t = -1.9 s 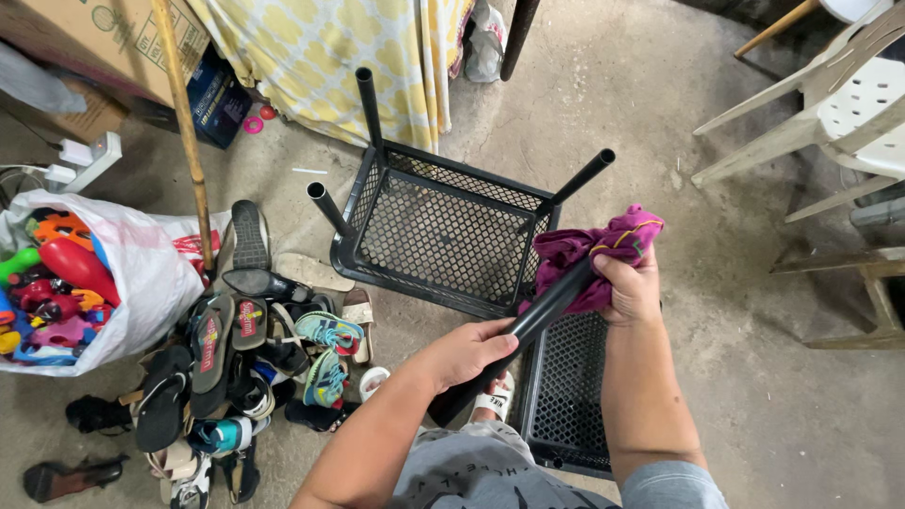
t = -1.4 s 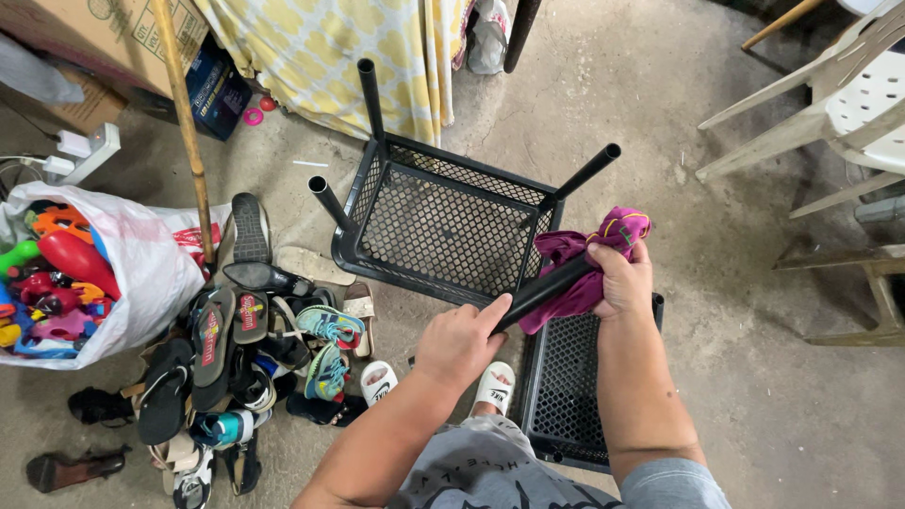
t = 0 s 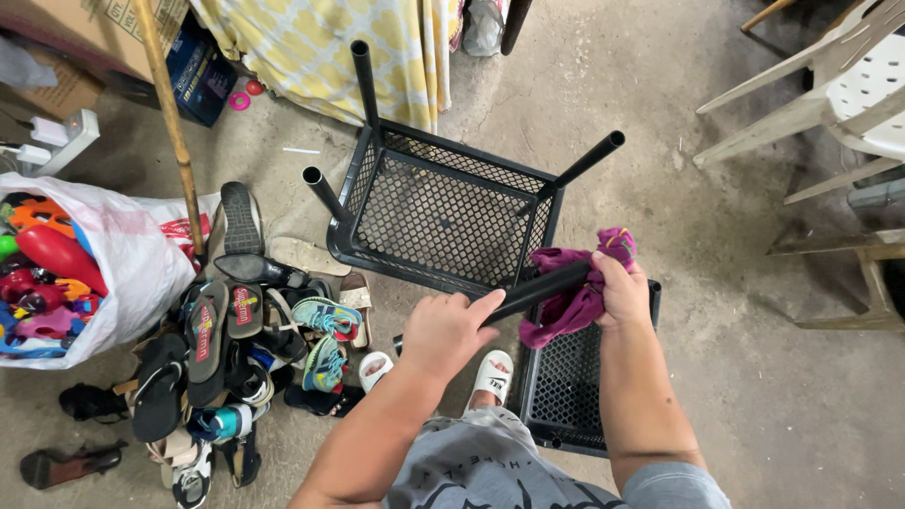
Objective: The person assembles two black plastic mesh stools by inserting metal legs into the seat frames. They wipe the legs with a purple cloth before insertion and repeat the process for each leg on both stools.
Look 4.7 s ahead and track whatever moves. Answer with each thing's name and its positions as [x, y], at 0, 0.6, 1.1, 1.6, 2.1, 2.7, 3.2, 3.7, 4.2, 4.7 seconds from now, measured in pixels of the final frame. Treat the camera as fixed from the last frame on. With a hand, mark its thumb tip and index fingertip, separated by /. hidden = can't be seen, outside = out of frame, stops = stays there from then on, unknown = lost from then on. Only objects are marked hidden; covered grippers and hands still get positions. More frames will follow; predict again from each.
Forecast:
black tube leg: [501, 304] [492, 257] [460, 204] [494, 202] [524, 233] [528, 252] [526, 251] [528, 252] [535, 251] [540, 251]
purple cloth: [577, 287] [552, 286] [523, 284] [552, 296] [556, 303] [548, 306] [542, 311] stops
left hand: [493, 334]/[495, 290] [467, 270]/[455, 238] [468, 223]/[460, 212] [510, 223]/[496, 194] [540, 248]/[531, 227] [537, 262]/[529, 242] [535, 262]/[529, 245] [535, 263]/[528, 245] [541, 263]/[533, 245] [547, 261]/[539, 245]
right hand: [599, 253]/[602, 245] [588, 253]/[578, 248] [561, 257]/[561, 254] [588, 278]/[589, 275] [584, 292]/[587, 288] [568, 297]/[571, 295] [563, 301]/[567, 298] [563, 304]/[565, 301] stops

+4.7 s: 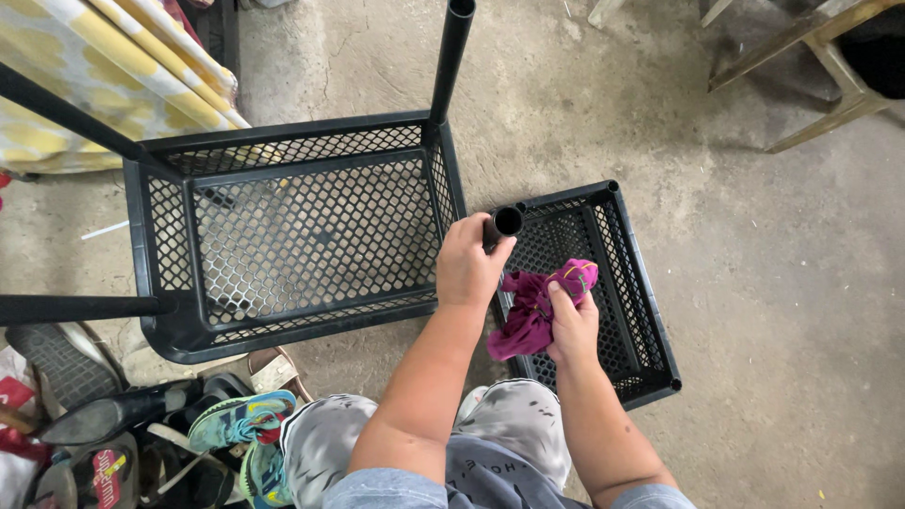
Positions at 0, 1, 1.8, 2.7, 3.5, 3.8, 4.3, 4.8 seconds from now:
purple cloth: [537, 308] [535, 305] [536, 307] [524, 302] [459, 322] [458, 343] [470, 340] [580, 377]
left hand: [510, 238]/[488, 221] [509, 243]/[495, 230] [504, 246]/[489, 231] [519, 311]/[517, 292] [448, 325]/[455, 319] [439, 351]/[442, 321] [460, 347]/[469, 334] [548, 351]/[547, 344]
right hand: [554, 284]/[556, 277] [552, 281]/[553, 274] [555, 283]/[556, 276] [536, 306]/[546, 283] [473, 331]/[482, 311] [466, 353]/[473, 331] [481, 351]/[490, 332] [591, 377]/[601, 357]

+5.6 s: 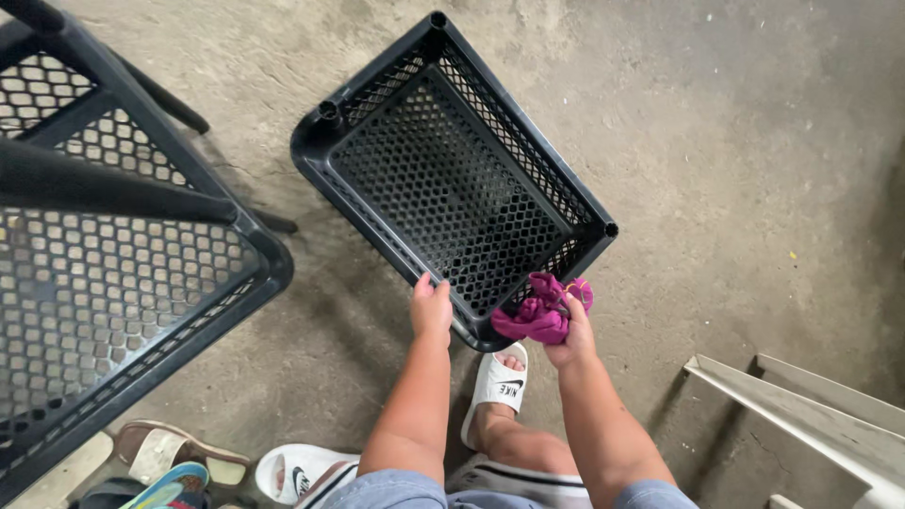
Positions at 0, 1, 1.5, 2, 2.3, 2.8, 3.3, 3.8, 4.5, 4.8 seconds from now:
purple cloth: [542, 310] [533, 298] [538, 299] [539, 301] [554, 292] [528, 295] [517, 293] [514, 280] [488, 288] [482, 289]
black mesh basket seat without legs: [452, 184] [446, 186] [444, 188] [448, 189] [456, 185] [465, 180] [468, 180] [494, 201] [508, 212] [501, 211]
left hand: [446, 282]/[431, 274] [442, 280]/[405, 284] [449, 287]/[427, 279] [452, 288]/[432, 277] [463, 287]/[455, 290] [430, 267]/[403, 266] [424, 256]/[392, 257] [467, 310]/[467, 317] [405, 268]/[367, 259] [402, 272]/[381, 273]
right hand: [569, 294]/[549, 285] [557, 278]/[534, 273] [558, 281]/[537, 275] [557, 286]/[538, 277] [573, 281]/[556, 274] [544, 290]/[546, 276] [533, 283]/[523, 274] [530, 270]/[517, 262] [501, 277]/[489, 268] [496, 277]/[484, 269]

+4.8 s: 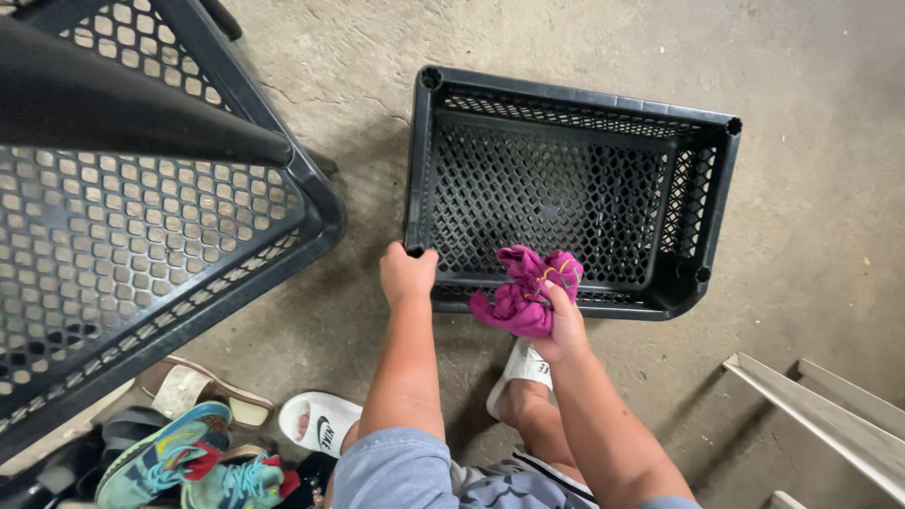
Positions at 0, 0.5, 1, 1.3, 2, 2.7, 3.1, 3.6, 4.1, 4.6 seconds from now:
purple cloth: [526, 291] [525, 294] [537, 294] [581, 303] [584, 306] [607, 298] [595, 301] [676, 294] [653, 300] [618, 316]
black mesh basket seat without legs: [566, 198] [566, 201] [553, 202] [547, 205] [550, 201] [561, 190] [559, 188] [549, 194] [533, 180] [516, 166]
left hand: [433, 252]/[408, 246] [430, 259]/[409, 251] [429, 259]/[398, 253] [427, 259]/[393, 248] [429, 261]/[397, 241] [431, 261]/[401, 244] [436, 239]/[397, 225] [410, 273]/[373, 280] [430, 280]/[399, 282] [487, 275]/[453, 267]
right hand: [546, 282]/[532, 267] [546, 284]/[533, 270] [562, 285]/[544, 271] [611, 294]/[592, 283] [623, 299]/[600, 285] [637, 291]/[614, 271] [623, 297]/[610, 285] [699, 289]/[697, 279] [669, 294]/[664, 282] [637, 305]/[619, 294]

